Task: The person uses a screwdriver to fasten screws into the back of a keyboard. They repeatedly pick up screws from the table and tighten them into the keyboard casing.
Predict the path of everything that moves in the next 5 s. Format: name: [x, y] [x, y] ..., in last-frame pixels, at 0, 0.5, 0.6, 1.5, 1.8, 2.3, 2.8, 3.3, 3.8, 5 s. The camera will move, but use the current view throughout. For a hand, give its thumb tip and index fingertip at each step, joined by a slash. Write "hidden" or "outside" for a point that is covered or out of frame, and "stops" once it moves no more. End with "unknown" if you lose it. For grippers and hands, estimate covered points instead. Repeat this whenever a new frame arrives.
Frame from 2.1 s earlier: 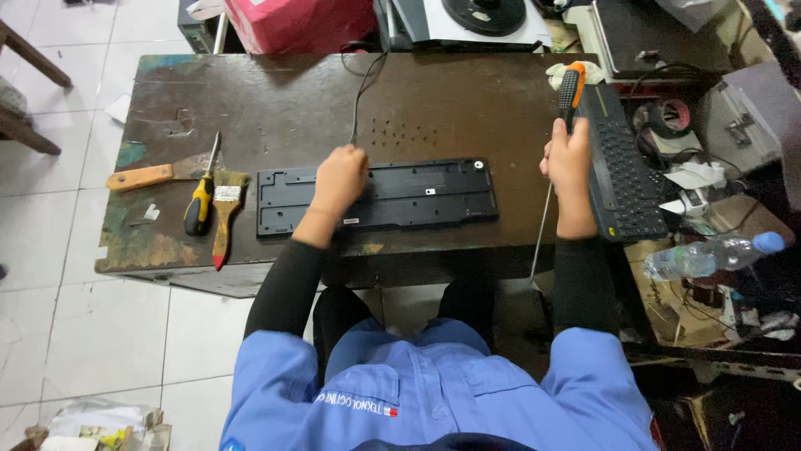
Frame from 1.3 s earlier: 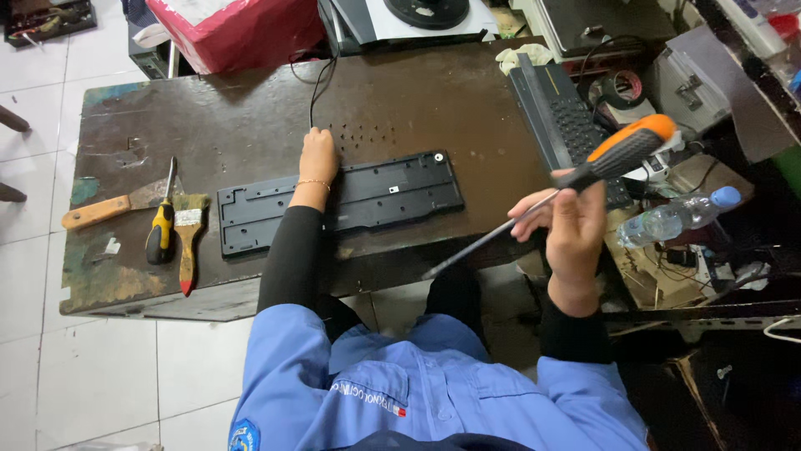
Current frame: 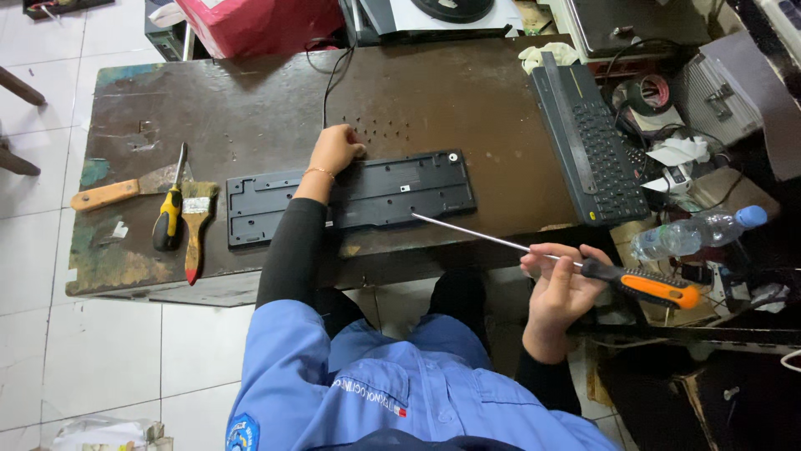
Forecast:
long screwdriver with orange and black handle: [571, 263] [557, 262] [557, 258] [523, 269] [522, 270] [518, 273] [493, 228] [481, 216] [477, 210] [488, 154]
small black screw: hidden hidden hidden [345, 225] [343, 227] [344, 230] [334, 216] [340, 200] [334, 192] [357, 163]
left hand: [361, 149]/[356, 145] [345, 137]/[340, 135] [335, 157]/[333, 152] [336, 225]/[339, 221] [336, 226]/[339, 222] [338, 227]/[340, 223] [328, 215]/[332, 211] [324, 201]/[333, 190] [324, 199]/[330, 187] [371, 209]/[361, 181]
right hand: [572, 260]/[590, 249] [555, 258]/[579, 253] [559, 258]/[576, 252] [542, 275]/[551, 265] [541, 277]/[549, 267] [529, 274]/[541, 264] [494, 229]/[491, 223] [493, 215]/[488, 214] [491, 210]/[485, 207] [487, 150]/[486, 152]

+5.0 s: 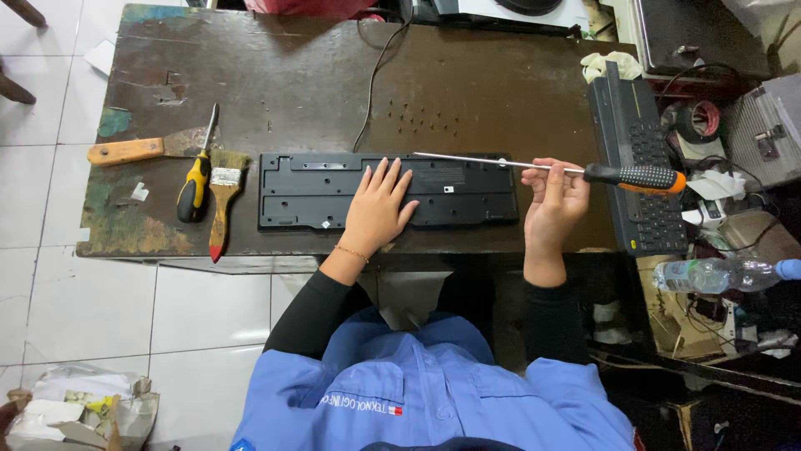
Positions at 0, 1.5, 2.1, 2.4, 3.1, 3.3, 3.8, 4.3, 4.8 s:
long screwdriver with orange and black handle: [561, 169] [551, 138] [520, 108] [497, 93] [472, 87] [462, 85] [457, 82] [451, 81] [452, 77]
left hand: [417, 203]/[411, 173] [417, 201]/[412, 172] [415, 202]/[412, 173] [406, 197]/[408, 173] [435, 131]/[438, 125] [435, 130]/[441, 117] [443, 124]/[435, 130] [441, 123]/[428, 135] [443, 119]/[420, 136]
right hand: [561, 165]/[559, 166] [537, 133]/[532, 134] [497, 108]/[494, 112] [475, 102]/[474, 106] [455, 100]/[457, 98] [454, 103]/[446, 98] [451, 98]/[446, 107] [439, 100]/[452, 104] [436, 98]/[452, 107]

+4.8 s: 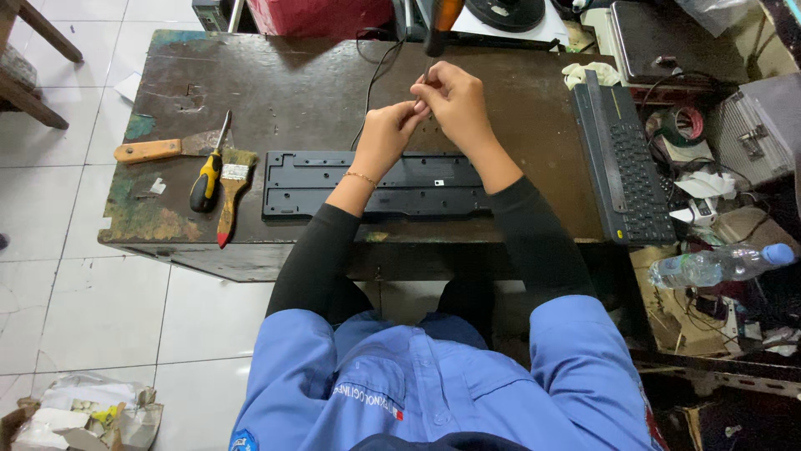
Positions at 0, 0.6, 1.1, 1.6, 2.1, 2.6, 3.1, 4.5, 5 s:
left hand: [425, 111]/[406, 127] [415, 116]/[408, 126] [421, 116]/[420, 118] [417, 179]/[393, 143] stops
right hand: [416, 87]/[429, 94] [415, 87]/[425, 93] [419, 89]/[423, 94] [417, 93]/[408, 85] [414, 89]/[408, 87] [414, 88]/[410, 87] [410, 92]/[401, 86] [412, 86]/[405, 92] [414, 100]/[412, 100]

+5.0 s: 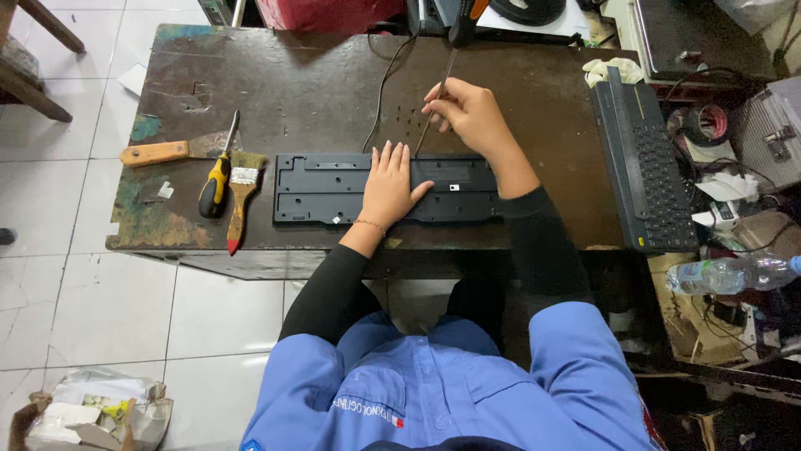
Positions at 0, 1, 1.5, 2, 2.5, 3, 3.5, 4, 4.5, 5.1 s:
long screwdriver with orange and black handle: [452, 60] [641, 110] [646, 201] [638, 225] [635, 313] [642, 329] [641, 319] [595, 249] [580, 249] [634, 183]
small black screw: hidden hidden hidden hidden hidden [417, 231] [418, 225] [417, 197] [415, 189] [452, 156]
left hand: [432, 184]/[406, 147] [414, 146]/[405, 137] [406, 132]/[393, 126] [416, 130]/[415, 113] [408, 222]/[413, 211] [409, 230]/[414, 221] [410, 224]/[414, 217] [410, 199]/[414, 191] [410, 191]/[413, 184] [449, 158]/[450, 150]
right hand: [433, 105]/[430, 105] [558, 128]/[556, 125] [566, 192]/[561, 189] [564, 203]/[555, 200] [567, 280]/[558, 267] [563, 299]/[553, 289] [562, 291]/[549, 281] [546, 235]/[533, 231] [534, 231]/[522, 226] [574, 171]/[561, 166]

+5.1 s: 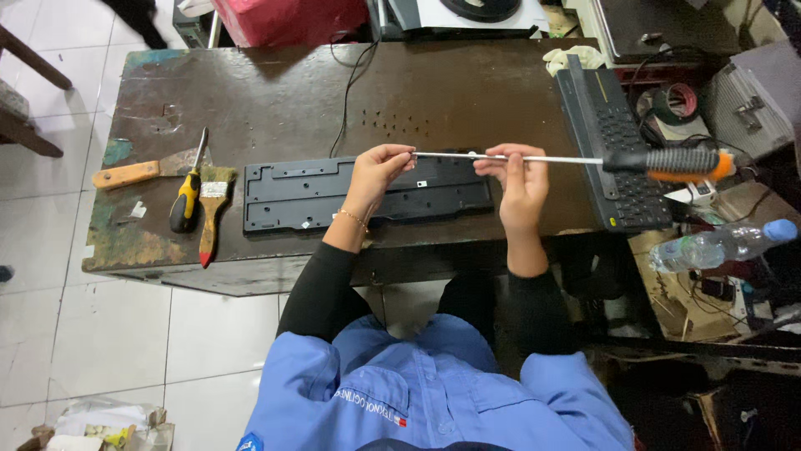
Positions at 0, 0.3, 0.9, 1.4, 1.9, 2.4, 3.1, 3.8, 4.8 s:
long screwdriver with orange and black handle: [581, 160] [586, 133] [516, 73] [482, 57] [480, 52] [452, 59] [455, 58] [461, 59] [468, 62]
small black screw: [413, 153] [424, 151] [429, 145] [434, 148] hidden hidden hidden hidden hidden
left hand: [409, 155]/[411, 147] [419, 156]/[423, 145] [425, 149]/[426, 144] [427, 152]/[428, 144] [424, 139]/[428, 129] [437, 135]/[430, 140] [436, 137]/[425, 143] [437, 134]/[429, 140] [441, 138]/[445, 128]
right hand: [522, 155]/[511, 151] [522, 136]/[513, 135] [477, 102]/[472, 106] [460, 92]/[458, 102] [457, 91]/[459, 97] [445, 96]/[440, 100] [440, 99]/[440, 101] [442, 100]/[441, 103] [438, 102]/[443, 108]

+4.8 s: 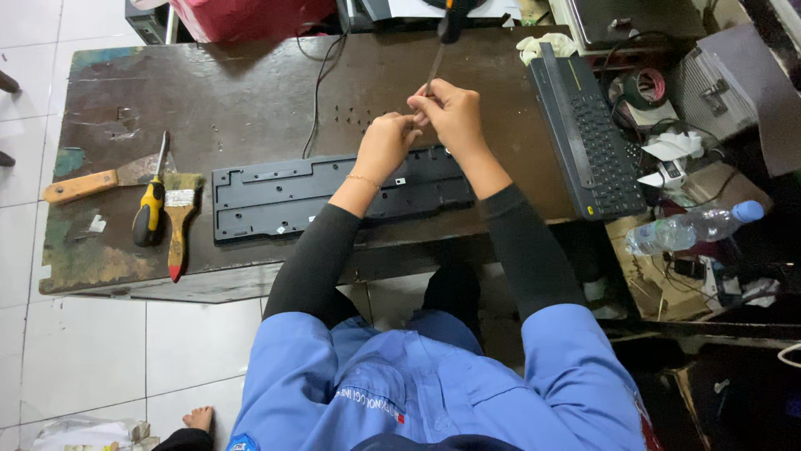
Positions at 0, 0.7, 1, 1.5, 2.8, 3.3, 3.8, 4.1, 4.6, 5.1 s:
long screwdriver with orange and black handle: [439, 56] [411, 61] [435, 60] [445, 57] [439, 56] [452, 56] [488, 57] [534, 66] [542, 79] [543, 80]
left hand: [416, 134]/[420, 124] [408, 130]/[405, 133] [415, 130]/[414, 131] [414, 139]/[409, 133] [414, 203]/[392, 166] [414, 200]/[392, 164] [415, 197]/[393, 162] [380, 139]/[382, 136] [399, 122]/[400, 123] [406, 121]/[403, 124]
right hand: [411, 99]/[417, 105] [402, 102]/[399, 101] [413, 99]/[413, 98] [418, 106]/[414, 104] [411, 103]/[412, 104] [421, 104]/[418, 110] [443, 97]/[439, 99] [464, 98]/[462, 97] [476, 102]/[471, 104] [477, 101]/[472, 103]

